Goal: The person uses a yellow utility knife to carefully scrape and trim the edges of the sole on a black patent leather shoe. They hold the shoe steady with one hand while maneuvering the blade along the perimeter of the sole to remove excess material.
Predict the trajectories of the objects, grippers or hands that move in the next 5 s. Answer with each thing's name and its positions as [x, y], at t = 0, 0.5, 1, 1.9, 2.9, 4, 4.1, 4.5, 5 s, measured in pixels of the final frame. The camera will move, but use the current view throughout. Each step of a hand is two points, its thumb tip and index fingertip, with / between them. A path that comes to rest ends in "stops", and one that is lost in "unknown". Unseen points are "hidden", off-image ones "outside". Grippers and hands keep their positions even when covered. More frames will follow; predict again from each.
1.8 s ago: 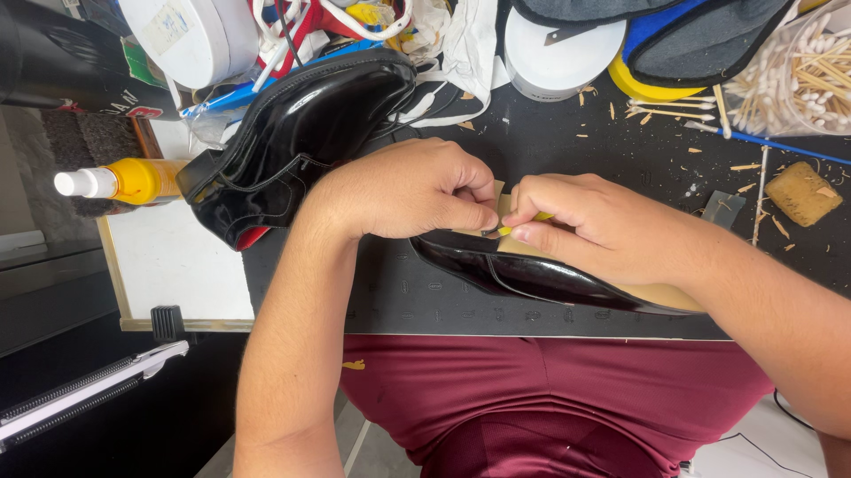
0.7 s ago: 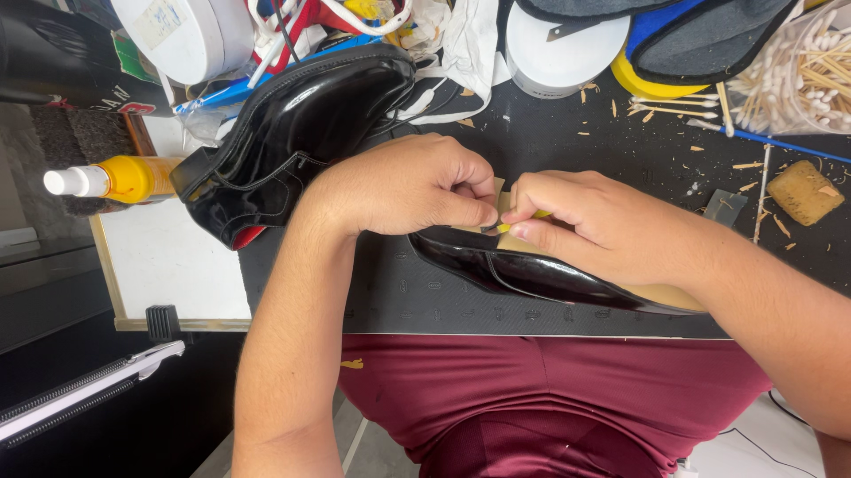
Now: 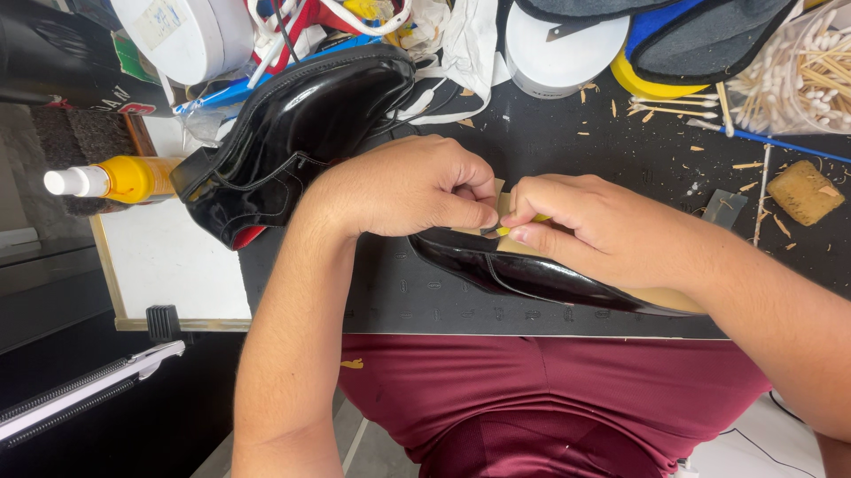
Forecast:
black patent shoe with tan sole: [552, 270] [550, 268] [550, 267] [549, 269] [548, 270] [549, 268] [550, 269] [550, 268] [569, 239]
yellow utility knife: [521, 224] [532, 219] [524, 221] [536, 218] [519, 224] [518, 223] [525, 219] [539, 219] [772, 221]
left hand: [494, 223]/[475, 224] [491, 221]/[477, 221] [493, 220]/[476, 221] [492, 221]/[478, 221] [492, 223]/[476, 222] [491, 221]/[475, 221] [490, 221]/[476, 221] [490, 225]/[477, 222] [484, 257]/[500, 168]
right hand: [514, 237]/[523, 232] [530, 230]/[536, 224] [517, 234]/[524, 227] [534, 232]/[545, 220] [513, 238]/[522, 231] [516, 236]/[523, 230] [517, 230]/[524, 224] [533, 230]/[545, 221] [735, 229]/[750, 227]

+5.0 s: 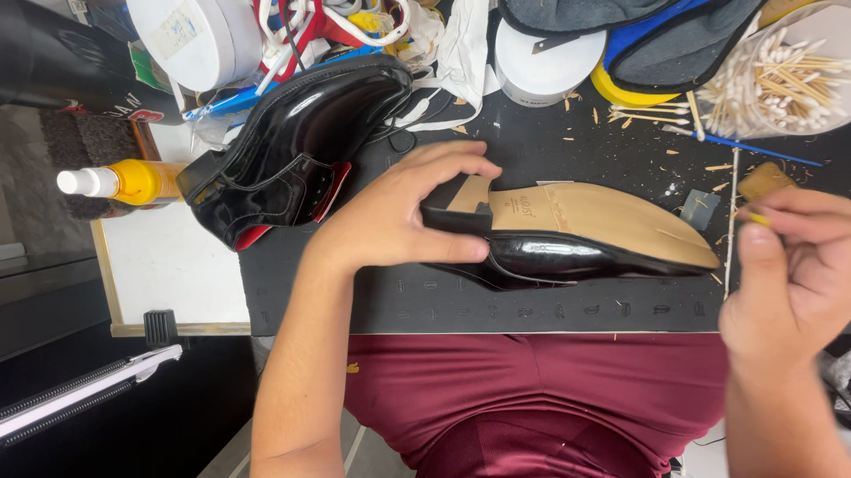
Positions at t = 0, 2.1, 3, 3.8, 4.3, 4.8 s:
black patent shoe with tan sole: [565, 239] [558, 196] [507, 172] [504, 148] [508, 141] [513, 134]
yellow utility knife: [758, 218] [650, 234] [627, 186] [583, 205] [593, 212] [592, 220]
left hand: [482, 255]/[497, 169] outside [539, 243]/[537, 226] [544, 233]/[540, 228] [556, 240]/[549, 232] [560, 243]/[552, 236]
right hand: [723, 227]/[738, 225] [655, 228]/[665, 231] [622, 199]/[639, 184] [569, 204]/[571, 199] [576, 208]/[582, 203] [566, 213]/[584, 218]

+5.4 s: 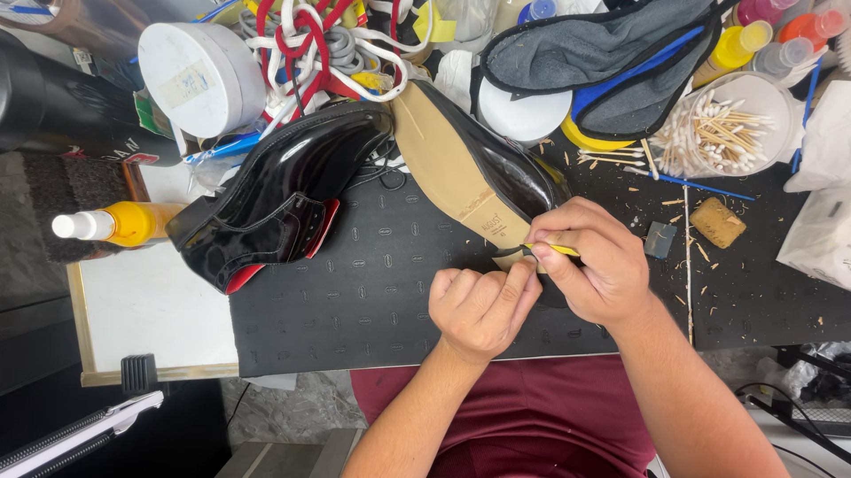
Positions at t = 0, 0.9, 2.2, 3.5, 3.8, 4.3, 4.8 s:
yellow utility knife: [556, 248] [561, 242] [562, 246] [560, 237] [558, 231] [551, 234] [561, 235]
right hand: [532, 246]/[543, 246] [539, 243]/[553, 246] [541, 245]/[552, 245] [545, 238]/[552, 242] [545, 226]/[548, 233] [531, 233]/[554, 244] [544, 232]/[558, 238]

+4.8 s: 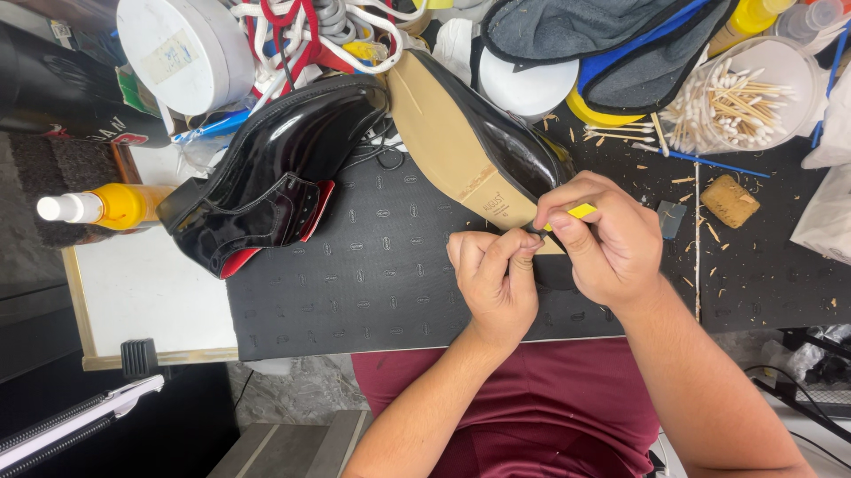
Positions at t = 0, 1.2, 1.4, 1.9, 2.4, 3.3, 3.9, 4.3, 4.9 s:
yellow utility knife: [569, 215] [577, 221] [593, 222] [587, 222] [576, 224] [616, 230] [594, 240] [590, 242] [589, 244]
right hand: [551, 212]/[566, 219] [560, 218]/[573, 225] [578, 215]/[584, 217] [568, 216]/[577, 223] [557, 219]/[571, 227] [607, 232]/[617, 241] [577, 234]/[593, 244] [569, 236]/[590, 248] [566, 235]/[586, 246]

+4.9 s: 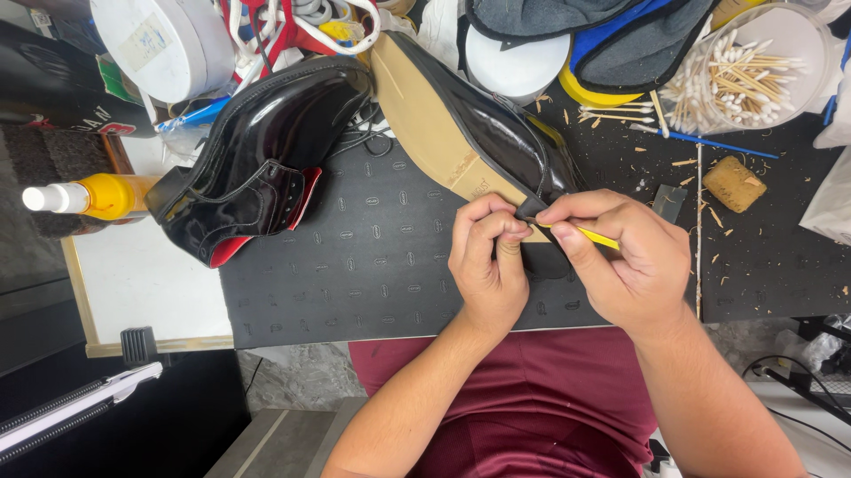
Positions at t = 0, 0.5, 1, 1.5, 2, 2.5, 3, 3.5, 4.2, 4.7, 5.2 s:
yellow utility knife: [581, 232] [584, 236] [588, 244] [599, 210] [552, 207] [568, 211] [561, 222] [578, 219] [563, 225] [587, 226] [574, 225]
right hand: [557, 223]/[578, 235] [557, 227]/[575, 236] [564, 229]/[580, 241] [584, 210]/[604, 204] [531, 211]/[544, 203] [549, 207]/[562, 197] [536, 215]/[556, 219] [550, 214]/[572, 208] [534, 219]/[553, 217] [558, 220]/[578, 209] [545, 216]/[567, 214]

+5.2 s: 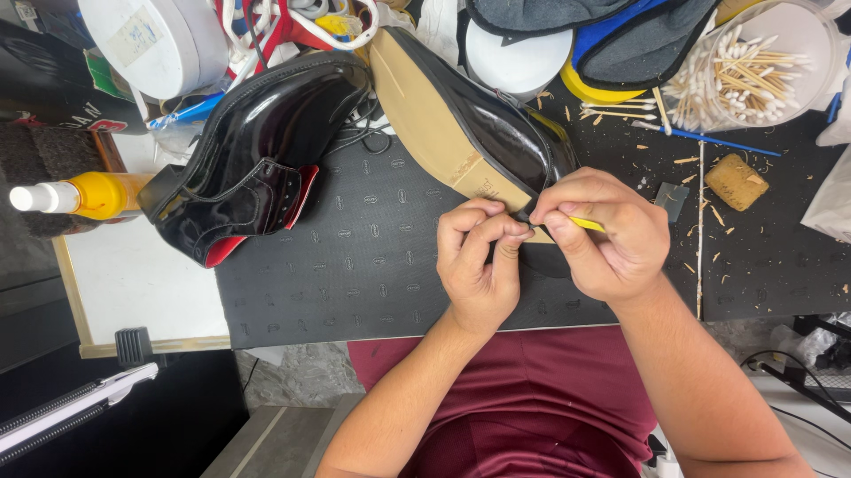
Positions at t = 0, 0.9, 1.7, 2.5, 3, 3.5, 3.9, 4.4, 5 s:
yellow utility knife: [576, 222] [584, 228] [587, 228] [587, 200] [580, 199] [549, 206] [549, 200] [554, 206] [551, 208]
left hand: [527, 226]/[521, 227] [526, 226]/[519, 226] [524, 227]/[518, 226] [507, 210]/[522, 242] [518, 212]/[532, 228] [519, 226]/[526, 232] stops
right hand: [545, 213]/[569, 211] [554, 214]/[575, 213] [559, 213]/[579, 212] [573, 204]/[592, 197] [565, 199]/[581, 194] [528, 202]/[532, 190] [525, 198]/[531, 186] stops

